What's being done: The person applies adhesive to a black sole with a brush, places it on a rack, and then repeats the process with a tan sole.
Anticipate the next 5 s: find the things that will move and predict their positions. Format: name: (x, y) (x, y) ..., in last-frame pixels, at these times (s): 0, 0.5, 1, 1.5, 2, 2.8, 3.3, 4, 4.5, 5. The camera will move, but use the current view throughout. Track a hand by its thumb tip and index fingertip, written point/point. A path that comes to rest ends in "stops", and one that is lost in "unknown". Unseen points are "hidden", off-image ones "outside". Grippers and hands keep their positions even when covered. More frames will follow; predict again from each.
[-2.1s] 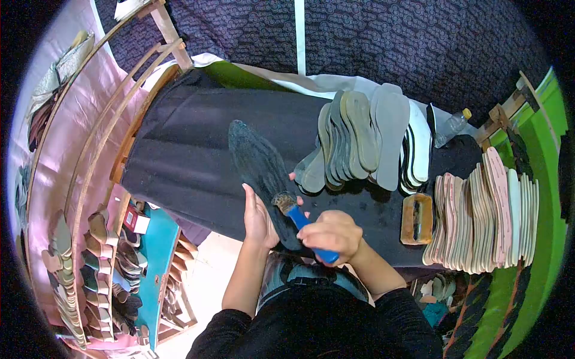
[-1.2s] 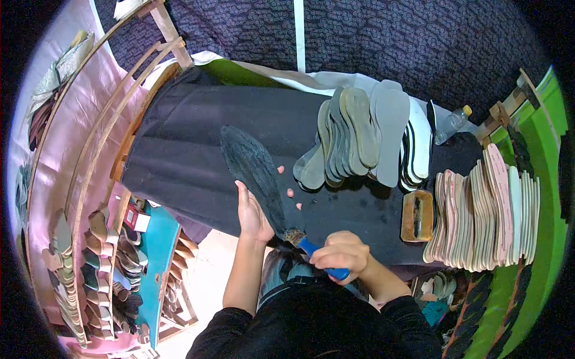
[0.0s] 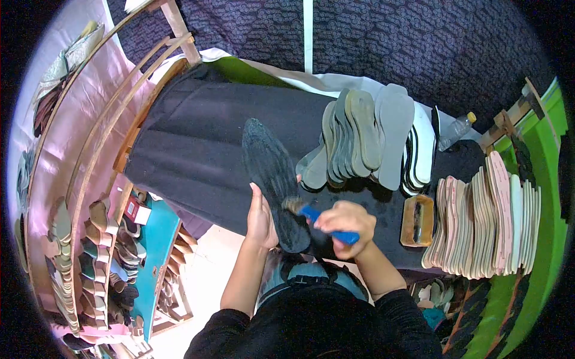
black sole: (275, 183) (273, 172) (279, 171) (264, 170) (253, 174) (256, 180) (251, 179) (251, 179) (251, 185) (259, 188)
blue-handled glue brush: (319, 219) (316, 237) (320, 222) (322, 247) (315, 241) (316, 222) (317, 222) (312, 248) (330, 241) (310, 264)
left hand: (250, 183)/(288, 173) (252, 171)/(287, 161) (254, 170)/(290, 159) (239, 169)/(273, 154) (228, 173)/(260, 156) (234, 181)/(264, 161) (230, 182)/(255, 161) (229, 181)/(255, 162) (230, 185)/(251, 166) (236, 190)/(262, 173)
right hand: (329, 236)/(324, 228) (322, 252)/(319, 246) (327, 238)/(323, 231) (326, 264)/(321, 257) (321, 258)/(319, 249) (315, 240)/(323, 225) (319, 237)/(329, 223) (315, 263)/(321, 251) (326, 258)/(339, 249) (308, 291)/(315, 276)

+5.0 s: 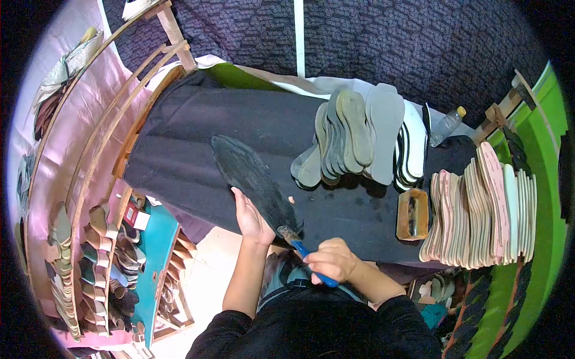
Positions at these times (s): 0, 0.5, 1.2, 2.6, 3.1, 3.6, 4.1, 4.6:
black sole: (255, 185) (285, 180) (274, 172) (267, 177) (260, 174) (245, 169) (243, 183) (279, 204)
blue-handled glue brush: (306, 255) (312, 226) (292, 185) (261, 166) (268, 168) (255, 250) (427, 219) (411, 222)
left hand: (234, 188)/(258, 171) (265, 182)/(294, 176) (253, 170)/(285, 174) (252, 176)/(280, 177) (245, 171)/(274, 177) (235, 168)/(258, 167) (231, 180)/(253, 176) (265, 193)/(292, 199)
right hand: (305, 282)/(311, 266) (313, 244)/(318, 229) (287, 204)/(294, 188) (253, 179)/(259, 164) (263, 185)/(270, 169) (256, 261)/(253, 253) (432, 231)/(437, 226) (400, 233)/(416, 224)

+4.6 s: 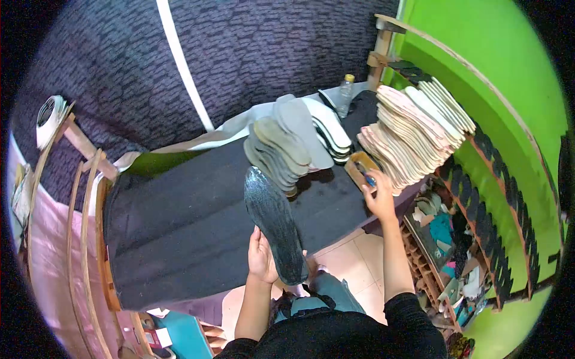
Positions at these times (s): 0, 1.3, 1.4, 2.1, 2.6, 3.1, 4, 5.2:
black sole: (277, 225) (538, 163) (540, 155) (537, 136) (536, 136) (543, 136) hidden hidden
left hand: (258, 228)/(281, 217) (532, 149)/(531, 147) (536, 139)/(534, 138) (533, 124)/(530, 122) (530, 125)/(527, 121) (537, 129)/(534, 129) (352, 237)/(355, 235) (257, 222)/(263, 222)
right hand: (365, 188)/(370, 174) (520, 200)/(534, 194) (525, 188)/(538, 183) (535, 147)/(541, 155) (534, 144)/(539, 151) (533, 157)/(536, 162) (400, 186)/(406, 184) (310, 151)/(325, 143)

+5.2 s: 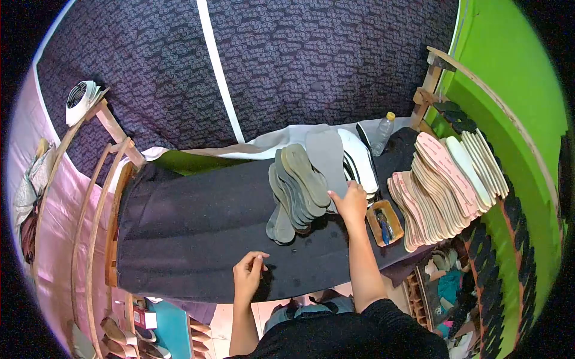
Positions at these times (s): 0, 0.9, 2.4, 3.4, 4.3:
blue-handled glue brush: (384, 227) (384, 227) (316, 235) (308, 236) (331, 265)
tan sole with grey reverse side: (331, 166) (274, 239) (295, 249) (293, 255) (303, 250)
left hand: (259, 255)/(266, 256) (247, 235)/(287, 223) (266, 245)/(311, 249) (265, 248)/(308, 253) (292, 251)/(290, 235)
right hand: (332, 193)/(350, 187) (377, 251)/(393, 241) (314, 266)/(318, 246) (309, 259)/(311, 243) (330, 279)/(332, 264)

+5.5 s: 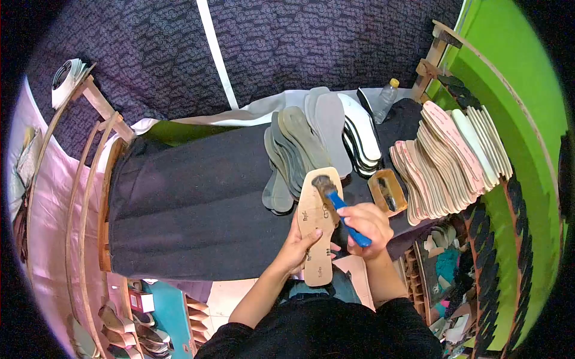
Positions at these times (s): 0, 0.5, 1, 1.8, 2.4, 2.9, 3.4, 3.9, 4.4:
blue-handled glue brush: (341, 209) (411, 194) (397, 192) (352, 197) (345, 214) (321, 197) (314, 241) (317, 251) (323, 222)
tan sole with grey reverse side: (318, 226) (321, 219) (329, 216) (319, 218) (305, 217) (308, 218) (294, 205) (288, 205) (295, 208)
left hand: (321, 229)/(306, 202) (303, 213)/(329, 209) (309, 209)/(339, 207) (300, 213)/(329, 212) (284, 214)/(313, 209) (286, 214)/(315, 212) (273, 206)/(302, 195) (267, 205)/(295, 192) (269, 205)/(297, 191)
right hand: (346, 233)/(349, 218) (423, 195)/(422, 192) (406, 198)/(404, 189) (361, 212)/(362, 201) (360, 221)/(355, 211) (328, 216)/(329, 204) (323, 255)/(318, 244) (326, 266)/(322, 254) (333, 251)/(331, 235)

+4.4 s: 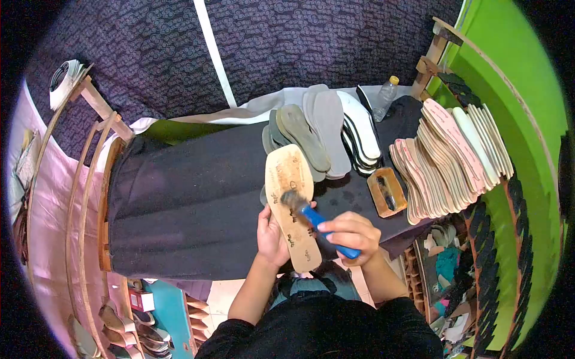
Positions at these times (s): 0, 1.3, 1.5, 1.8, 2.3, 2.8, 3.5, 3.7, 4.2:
blue-handled glue brush: (320, 223) (320, 224) (320, 260) (316, 259) (316, 270) (322, 277) (325, 276) (313, 274) (395, 233)
tan sole with grey reverse side: (293, 207) (287, 207) (279, 204) (276, 204) (265, 205) (254, 211) (263, 213) (265, 214) (258, 219)
left hand: (266, 204)/(295, 190) (260, 207)/(287, 191) (256, 204)/(283, 189) (252, 203)/(278, 186) (239, 207)/(259, 185) (228, 212)/(244, 189) (237, 214)/(258, 192) (237, 214)/(259, 193) (232, 220)/(253, 198)
right hand: (330, 252)/(329, 237) (330, 246)/(329, 235) (328, 265)/(325, 258) (326, 271)/(322, 265) (330, 285)/(322, 277) (336, 290)/(326, 279) (333, 286)/(327, 278) (335, 290)/(323, 281) (408, 245)/(401, 236)

